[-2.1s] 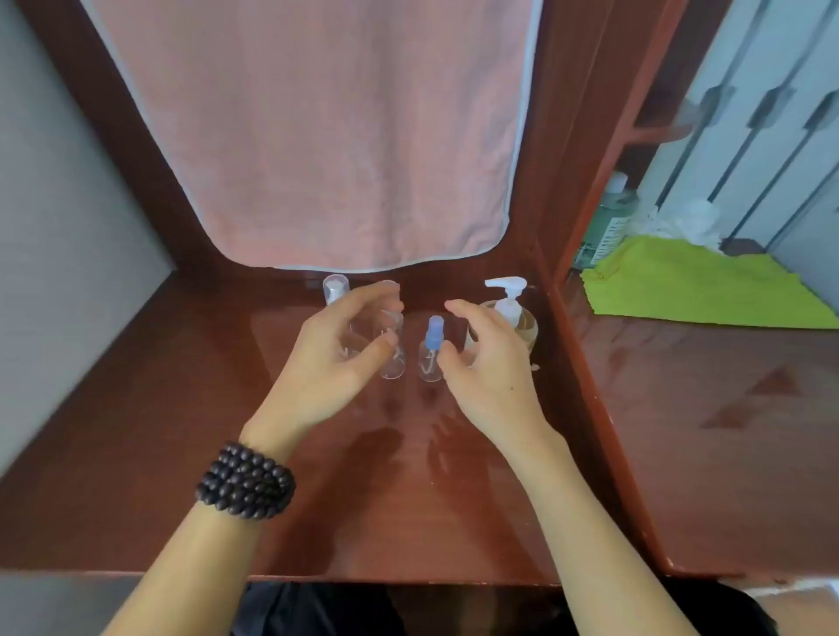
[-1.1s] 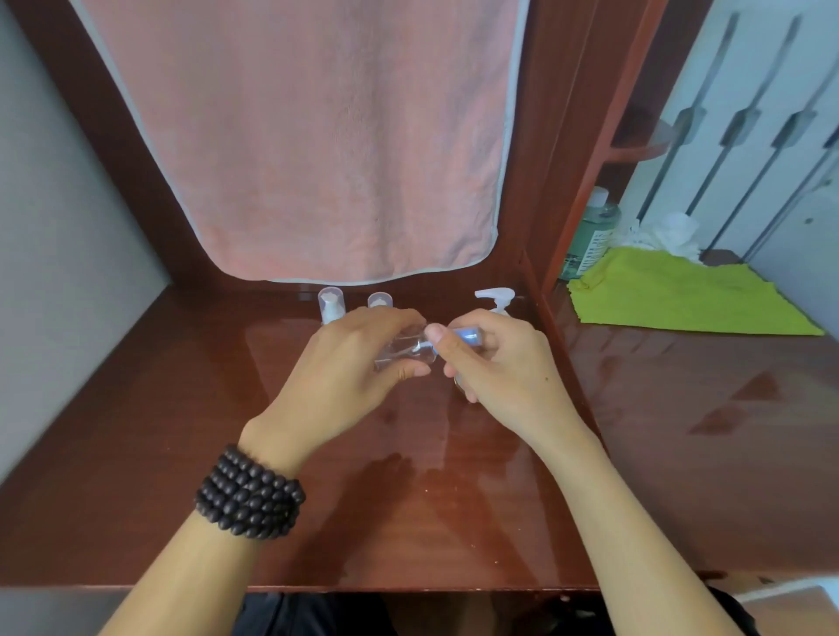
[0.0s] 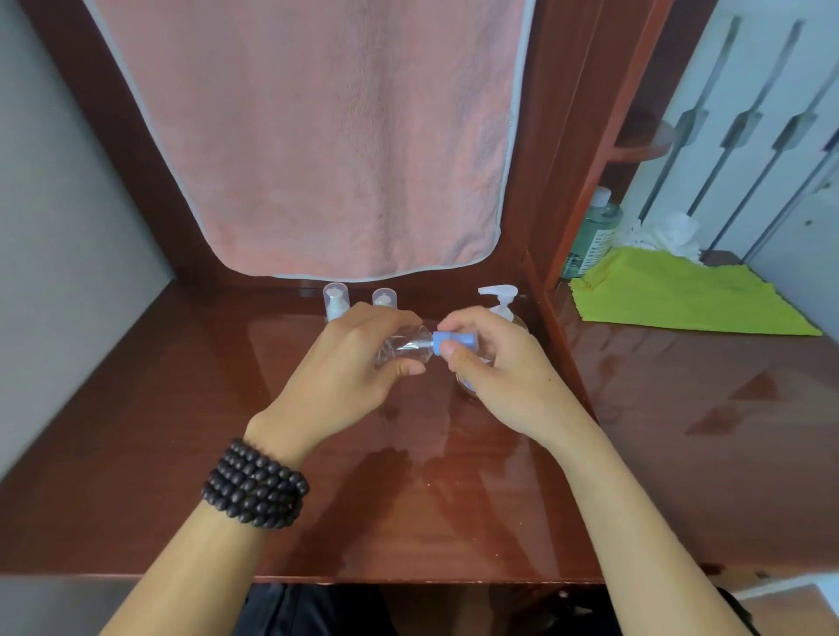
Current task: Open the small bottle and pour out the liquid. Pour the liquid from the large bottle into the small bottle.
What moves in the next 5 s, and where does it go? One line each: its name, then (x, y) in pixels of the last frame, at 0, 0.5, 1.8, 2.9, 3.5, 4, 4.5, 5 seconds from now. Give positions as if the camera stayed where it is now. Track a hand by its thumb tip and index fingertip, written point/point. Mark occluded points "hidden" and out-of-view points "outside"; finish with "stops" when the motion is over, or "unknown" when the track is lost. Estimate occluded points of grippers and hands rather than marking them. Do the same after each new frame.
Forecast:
small clear plastic bottle: (406, 344) (385, 340) (417, 332) (470, 316) (472, 314) (474, 307) stops
blue spray nozzle with dip tube: (454, 342) (451, 336) (449, 421) stops
left hand: (419, 363)/(420, 329) (389, 359)/(385, 320) (422, 338)/(420, 314) (466, 320)/(473, 294) (466, 315)/(474, 292) (467, 309)/(478, 283) (467, 309)/(476, 289) (468, 313)/(472, 298)
right hand: (445, 341)/(437, 328) (444, 347)/(439, 327) (503, 338)/(483, 320) (530, 336)/(501, 307) (529, 337)/(500, 304) (534, 318)/(507, 295) (534, 336)/(504, 293) (556, 365)/(520, 324)

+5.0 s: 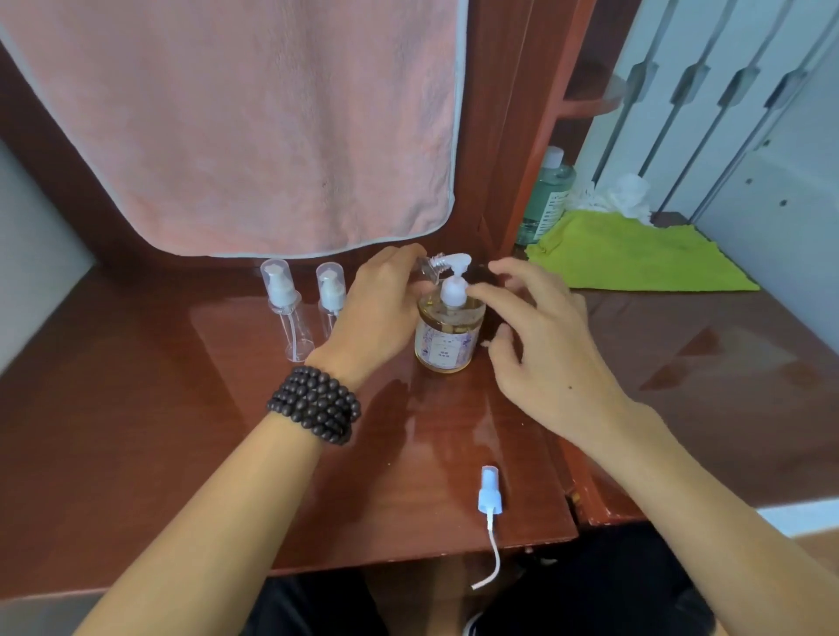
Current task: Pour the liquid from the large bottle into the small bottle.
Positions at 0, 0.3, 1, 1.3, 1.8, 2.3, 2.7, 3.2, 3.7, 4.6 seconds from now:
small clear plastic bottle: (423, 277) (420, 277) (435, 409) (446, 446) (469, 481) (421, 462) (331, 391) (311, 375) (386, 288) (429, 283)
blue spray nozzle with dip tube: (489, 493) (510, 504) (544, 516) (561, 521) (545, 510) (453, 424) (402, 376) (377, 369) (389, 380) (389, 380)
left hand: (420, 285)/(424, 269) (416, 286)/(419, 266) (443, 416)/(435, 385) (456, 456)/(449, 423) (479, 494)/(472, 456) (430, 473)/(423, 439) (344, 399)/(329, 367) (324, 384)/(310, 354) (400, 294)/(386, 273) (425, 286)/(439, 271)
right hand: (510, 334)/(472, 294) (498, 451)/(450, 431) (515, 471)/(477, 459) (598, 460)/(558, 447) (550, 539)/(534, 509) (499, 497)/(496, 453) (406, 383)/(402, 376) (368, 378)/(378, 365) (485, 269)/(465, 244) (488, 279)/(459, 274)

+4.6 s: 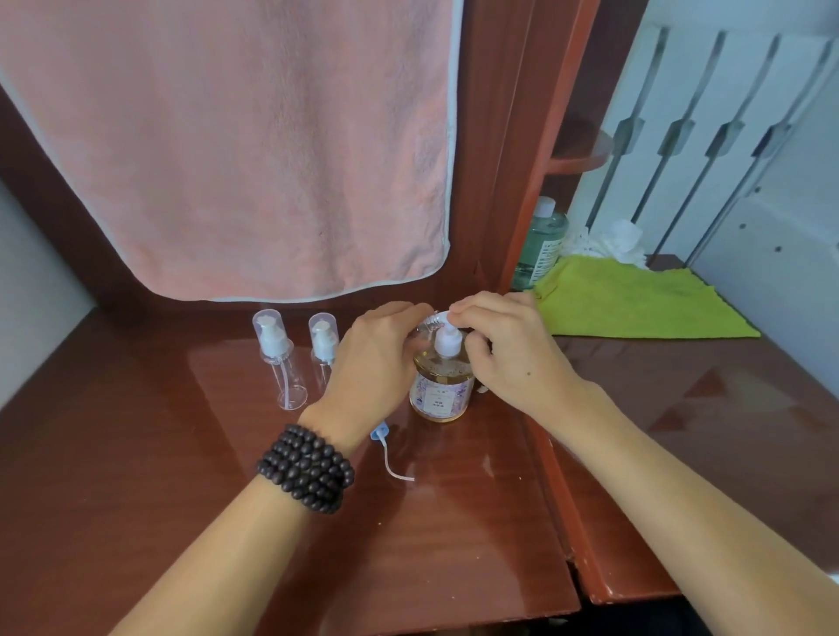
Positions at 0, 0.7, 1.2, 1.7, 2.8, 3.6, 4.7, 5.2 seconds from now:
right hand: (482, 330)/(452, 324) (492, 336)/(452, 325) (495, 337)/(455, 327) (486, 347)/(455, 328) (446, 355)/(453, 334) (457, 344)/(452, 323) stops

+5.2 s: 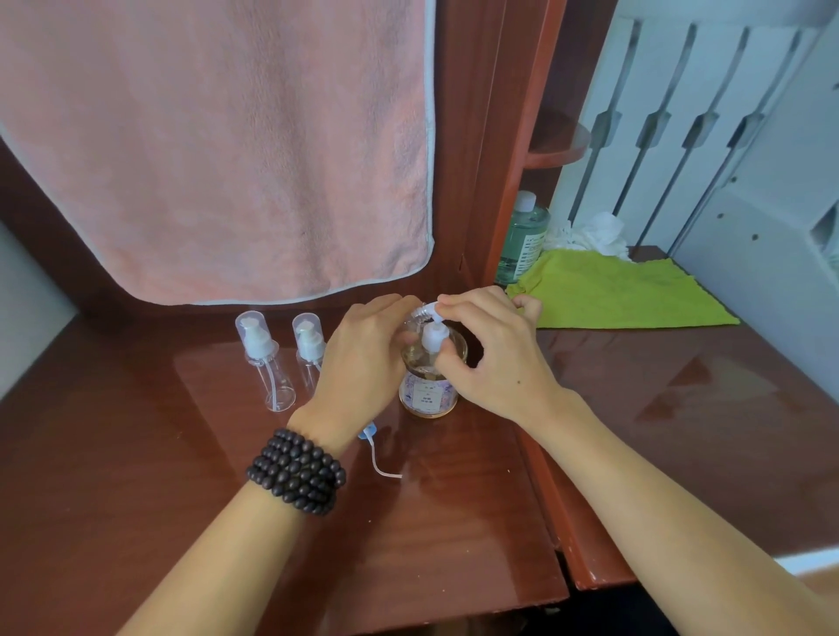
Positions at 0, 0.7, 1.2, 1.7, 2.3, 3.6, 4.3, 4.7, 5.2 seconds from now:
right hand: (443, 341)/(435, 317) (451, 343)/(435, 319) (450, 341)/(435, 315) (455, 344)/(434, 315) (459, 333)/(441, 313) (457, 336)/(441, 317) (462, 338)/(442, 322) stops

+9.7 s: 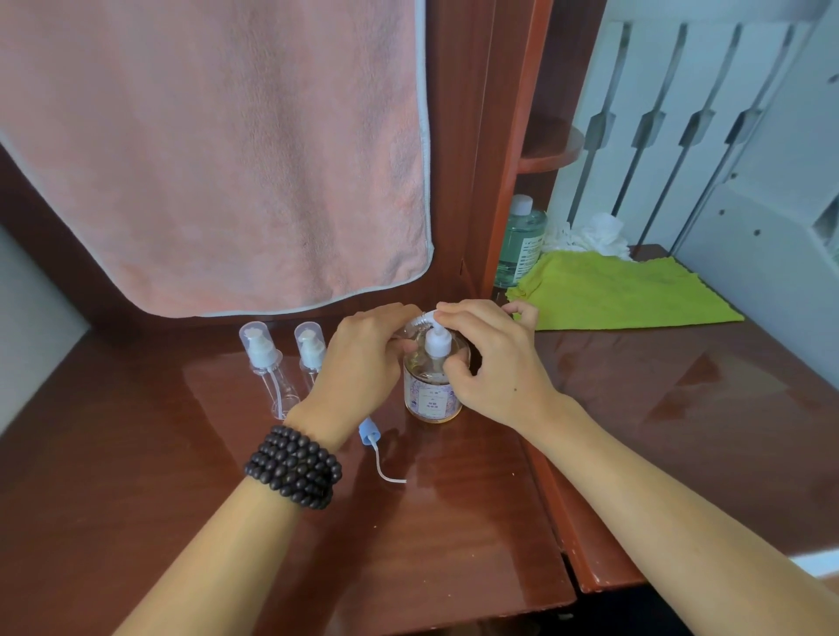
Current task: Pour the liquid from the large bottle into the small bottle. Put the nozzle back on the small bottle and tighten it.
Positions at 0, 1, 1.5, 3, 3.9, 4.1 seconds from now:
small clear plastic bottle: (409, 333) (408, 340) (409, 336) (374, 340) (255, 398) (258, 402)
left hand: (405, 342)/(425, 320) (406, 349)/(425, 326) (408, 349)/(427, 326) (369, 333)/(375, 308) (250, 394)/(260, 360) (254, 396)/(264, 362)
right hand: (461, 351)/(436, 323) (460, 351)/(440, 333) (465, 347)/(439, 330) (474, 342)/(442, 312) (345, 429)/(368, 429) (359, 431)/(378, 441)

